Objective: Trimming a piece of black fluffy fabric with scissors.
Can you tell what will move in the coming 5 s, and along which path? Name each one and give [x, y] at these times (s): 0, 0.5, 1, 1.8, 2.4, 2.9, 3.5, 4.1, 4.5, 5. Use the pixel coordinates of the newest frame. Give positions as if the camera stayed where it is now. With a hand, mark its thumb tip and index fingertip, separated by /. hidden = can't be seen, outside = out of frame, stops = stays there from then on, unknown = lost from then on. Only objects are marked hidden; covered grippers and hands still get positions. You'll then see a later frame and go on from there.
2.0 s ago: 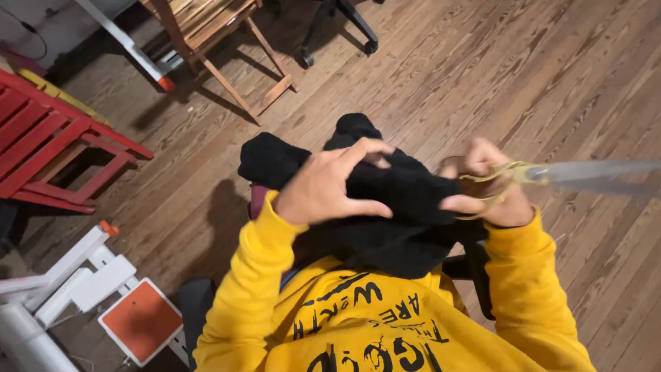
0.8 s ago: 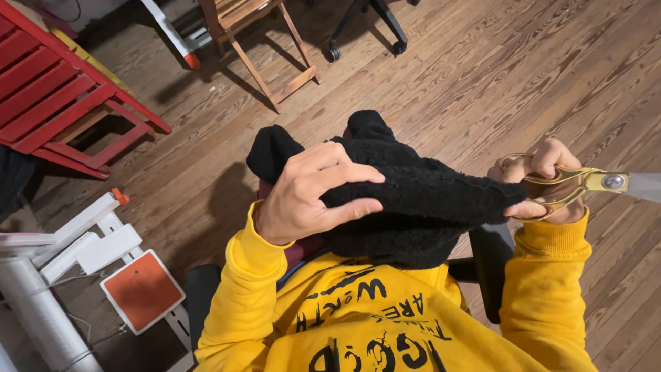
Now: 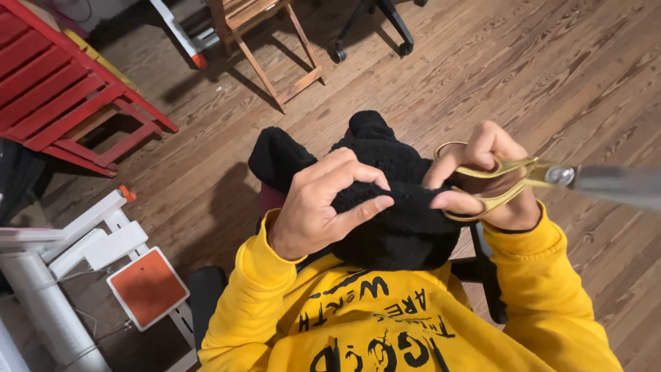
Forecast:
black fluffy fabric: [387, 205] [379, 205] [380, 203] [357, 206] [355, 192] [363, 192] [361, 196] [364, 191] [371, 192] [379, 194]
gold-handled scissors: [560, 176] [557, 152] [560, 159] [500, 208] [491, 236] [511, 200] [497, 220] [507, 222] [426, 215] [432, 228]
left hand: [389, 201]/[380, 186] [381, 203]/[376, 175] [354, 170]/[356, 156] [372, 211]/[356, 165] [377, 188]/[358, 157] [395, 195]/[380, 161] [383, 194]/[353, 169] [388, 199]/[359, 162] [410, 206]/[384, 151] [415, 208]/[397, 147]
right hand: [429, 198]/[482, 168] [447, 190]/[488, 154] [457, 190]/[498, 150] [398, 217]/[442, 181] [390, 214]/[445, 195] [406, 193]/[454, 169] [400, 196]/[455, 178] [405, 202]/[466, 177] [418, 254]/[393, 200] [425, 261]/[398, 216]

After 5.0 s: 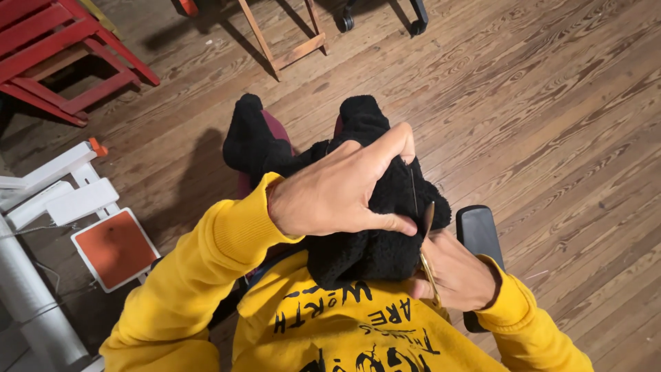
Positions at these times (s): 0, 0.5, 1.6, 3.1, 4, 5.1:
black fluffy fabric: [374, 212] [377, 210] [372, 211] [363, 197] [349, 201] [366, 217]
gold-handled scissors: [423, 246] [424, 246] [539, 257] [514, 227] [480, 218] [510, 237]
left hand: [413, 234]/[403, 159] [417, 238]/[413, 158] [421, 250]/[412, 177] [374, 212]/[340, 181] [366, 225]/[356, 221] [389, 235]/[372, 175]
right hand: [413, 285]/[388, 225] [413, 293]/[408, 223] [421, 241]/[482, 222] [405, 221]/[454, 207] [382, 230]/[429, 209] [394, 236]/[455, 220]

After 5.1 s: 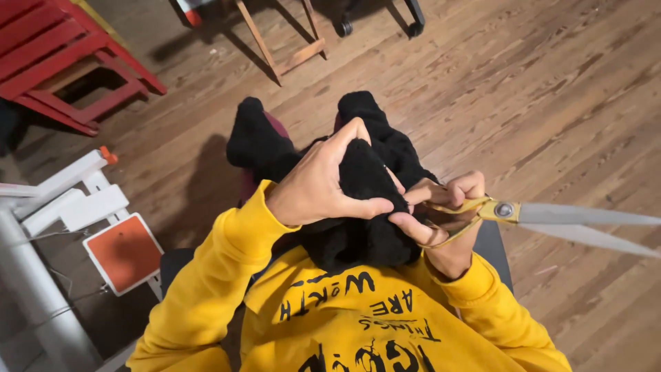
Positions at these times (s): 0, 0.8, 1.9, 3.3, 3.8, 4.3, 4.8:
black fluffy fabric: [364, 196] [369, 179] [383, 176] [455, 173] [446, 183] [438, 186] [444, 181]
gold-handled scissors: [504, 211] [425, 228] [427, 225] [467, 217] [451, 231] [451, 228] [453, 225]
left hand: [385, 209]/[366, 153] [403, 195]/[381, 133] [421, 182]/[402, 118] [481, 175]/[474, 118] [476, 181]/[477, 114] [470, 188]/[469, 124] [480, 174]/[467, 124]
right hand: [392, 217]/[450, 198] [419, 261]/[398, 221] [420, 266]/[398, 210] [467, 249]/[433, 197] [433, 260]/[422, 220] [437, 258]/[420, 222] [438, 256]/[426, 215]

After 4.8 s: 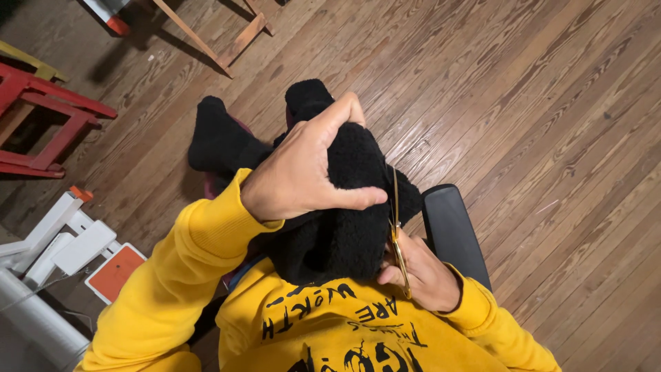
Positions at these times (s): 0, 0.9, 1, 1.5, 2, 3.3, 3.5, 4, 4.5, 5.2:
black fluffy fabric: [343, 215] [341, 212] [341, 212] [338, 214] [334, 219] [333, 223] [331, 224] [326, 223] [324, 223] [321, 227]
left hand: [384, 198]/[359, 141] [387, 197]/[357, 137] [386, 196]/[360, 133] [383, 201]/[363, 136] [380, 208]/[361, 136] [381, 217]/[372, 142] [389, 218]/[363, 151] [377, 201]/[367, 179] [374, 200]/[367, 178] [370, 205]/[366, 183]
right hand: [378, 275]/[371, 220] [388, 272]/[362, 233] [392, 279]/[354, 228] [384, 284]/[361, 223] [385, 283]/[362, 236] [375, 271]/[355, 227] [374, 257]/[373, 213] [379, 267]/[375, 228] [389, 280]/[362, 235] [375, 278]/[358, 215]

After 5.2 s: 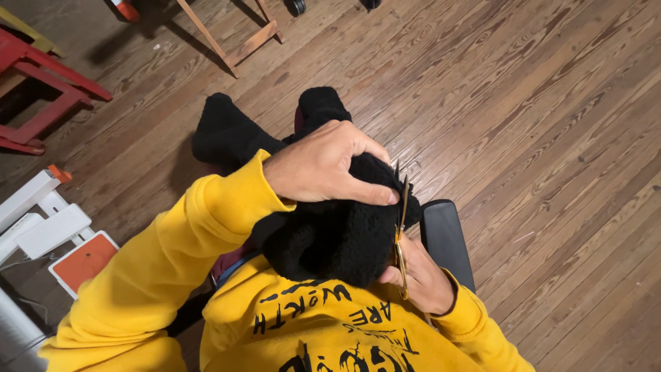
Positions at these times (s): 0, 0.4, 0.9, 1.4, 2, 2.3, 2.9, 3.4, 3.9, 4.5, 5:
black fluffy fabric: [339, 219] [342, 221] [341, 218] [332, 221] [321, 223] [322, 222] [315, 221] [314, 224] [313, 225] [304, 229] [299, 229]
gold-handled scissors: [399, 232] [405, 221] [396, 236] [396, 236] [394, 235] [398, 231] [391, 236] [392, 235] [391, 234] [391, 236] [386, 238]
left hand: [391, 201]/[384, 182] [397, 215]/[398, 182] [383, 207]/[380, 186] [380, 207]/[373, 182] [375, 211]/[367, 186] [379, 202]/[373, 176] [367, 209]/[363, 189] [365, 213]/[361, 186] [363, 215]/[353, 185] [346, 207]/[343, 173] [354, 210]/[324, 174]
right hand: [381, 275]/[365, 216] [372, 248]/[395, 195] [391, 284]/[370, 237] [390, 285]/[364, 232] [379, 277]/[369, 222] [388, 273]/[371, 223] [385, 286]/[356, 227] [374, 278]/[365, 224] [373, 276]/[368, 232] [373, 273]/[363, 229] [367, 272]/[359, 227]

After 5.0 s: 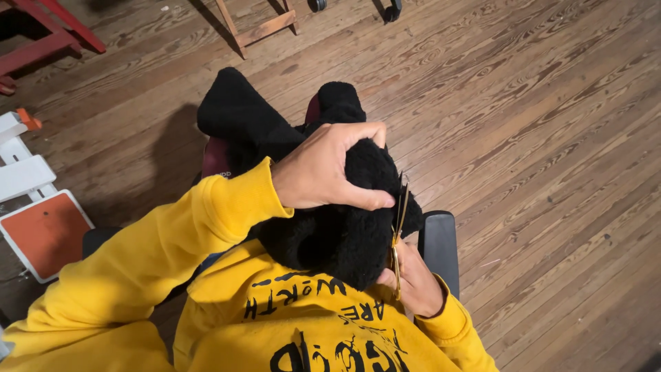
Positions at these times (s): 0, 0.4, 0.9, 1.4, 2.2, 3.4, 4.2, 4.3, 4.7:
left hand: [389, 202]/[365, 162] [398, 216]/[380, 168] [395, 215]/[379, 163] [406, 201]/[394, 166] [391, 207]/[384, 185] [386, 208]/[382, 190] [393, 208]/[382, 172] [390, 206]/[385, 166] [389, 210]/[386, 142]
right hand: [375, 268]/[368, 224] [379, 280]/[364, 223] [378, 275]/[371, 222] [375, 262]/[369, 223] [389, 282]/[362, 230] [380, 277]/[365, 232] [383, 273]/[363, 239] [381, 272]/[363, 242] [391, 287]/[360, 231]

